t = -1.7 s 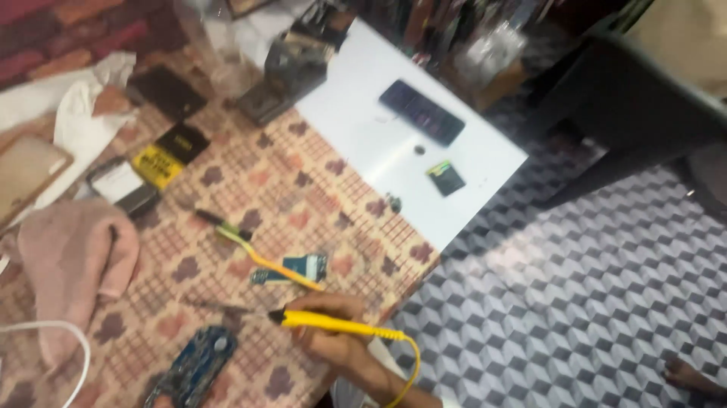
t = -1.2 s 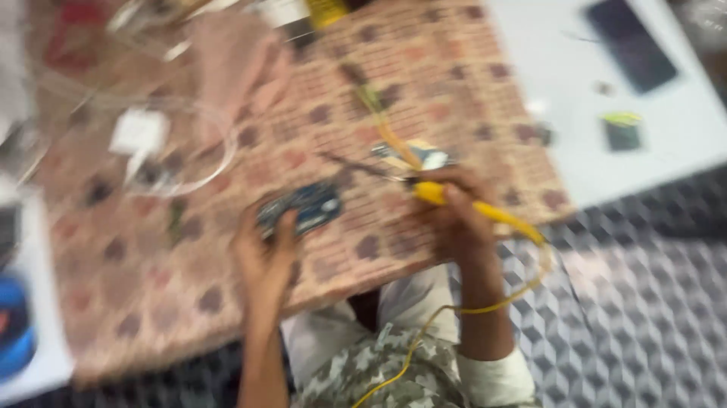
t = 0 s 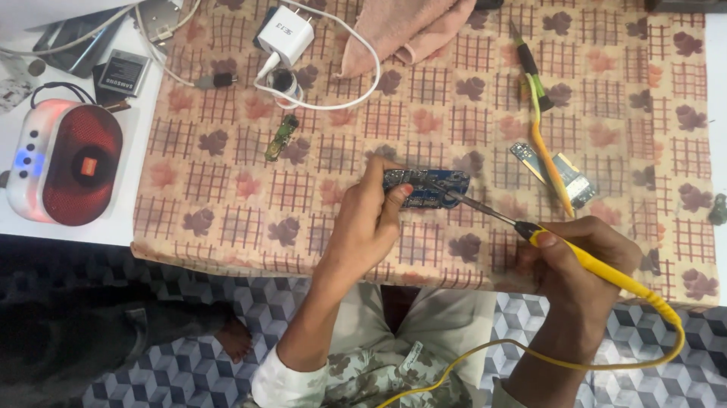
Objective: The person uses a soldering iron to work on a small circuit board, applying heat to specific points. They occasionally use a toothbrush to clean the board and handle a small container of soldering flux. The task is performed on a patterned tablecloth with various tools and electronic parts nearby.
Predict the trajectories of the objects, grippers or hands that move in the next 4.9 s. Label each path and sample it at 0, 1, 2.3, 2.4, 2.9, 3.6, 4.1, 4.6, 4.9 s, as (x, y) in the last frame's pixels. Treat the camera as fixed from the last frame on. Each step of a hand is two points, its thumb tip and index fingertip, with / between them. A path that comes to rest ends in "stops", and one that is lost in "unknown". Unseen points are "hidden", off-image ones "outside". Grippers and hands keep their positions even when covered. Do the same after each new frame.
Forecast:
yellow soldering iron: (557, 245) (596, 153) (496, 231) (488, 242) (551, 194) outside outside outside outside
orange and yellow toothbrush: (546, 156) (555, 121) (461, 202) (456, 213) (512, 168) (517, 182) stops
left hand: (403, 185)/(397, 174) (414, 181)/(411, 167) (408, 184)/(402, 180) (408, 182)/(402, 181) (414, 182)/(407, 163) (412, 179)/(393, 151) (416, 179)/(394, 150) stops
right hand: (546, 233)/(544, 240) (579, 156)/(582, 138) (484, 265)/(478, 219) (480, 270)/(470, 223) (527, 210)/(535, 169) outside outside outside outside

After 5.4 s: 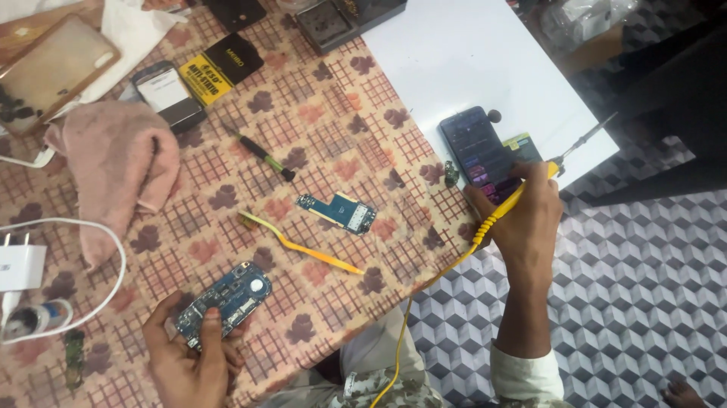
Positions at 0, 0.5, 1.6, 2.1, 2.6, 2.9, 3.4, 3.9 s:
yellow soldering iron: (536, 181) (463, 260) (413, 244) (332, 272) (300, 325) (316, 251) (385, 350) (432, 311)
blue circuit board with round white spot: (223, 305) (224, 308) (170, 328) (173, 331) (82, 387) (96, 387) (102, 384) (102, 392)
orange and yellow toothbrush: (300, 247) (300, 247) (300, 247) (300, 247) (248, 304) (284, 220) (332, 304) (395, 265)
left hand: (215, 315)/(180, 298) (209, 317)/(181, 300) (141, 348)/(140, 333) (146, 356)/(149, 339) outside/(57, 400) outside/(65, 405) outside/(74, 397) outside/(74, 405)
right hand: (470, 192)/(515, 172) (442, 271)/(438, 249) (407, 247)/(412, 233) (322, 283)/(325, 266) (291, 318)/(282, 313) (295, 267)/(297, 252) (372, 302)/(374, 308) (412, 315)/(412, 316)

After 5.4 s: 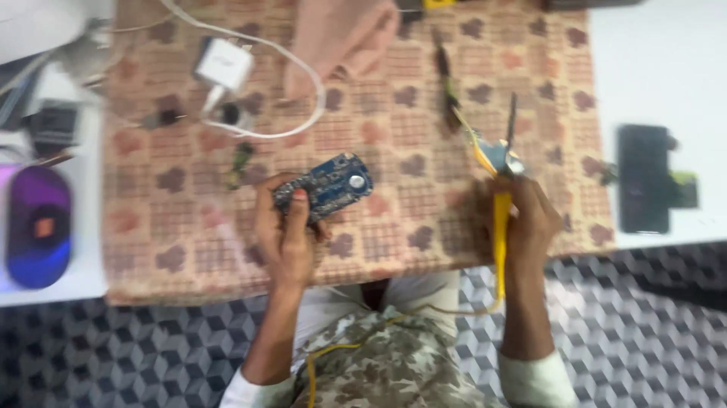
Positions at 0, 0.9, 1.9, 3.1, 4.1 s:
yellow soldering iron: (502, 204) (470, 216) (463, 237) (459, 241) (457, 249)
blue circuit board with round white spot: (324, 189) (358, 183) (349, 169) (350, 180) (351, 194)
left hand: (300, 191)/(298, 180) (342, 187)/(336, 179) (335, 176)/(332, 171) (336, 184)/(332, 173) (333, 184)/(334, 170)
right hand: (495, 197)/(494, 186) (483, 221)/(465, 196) (458, 222)/(453, 225) (456, 224)/(451, 229) (454, 236)/(449, 235)

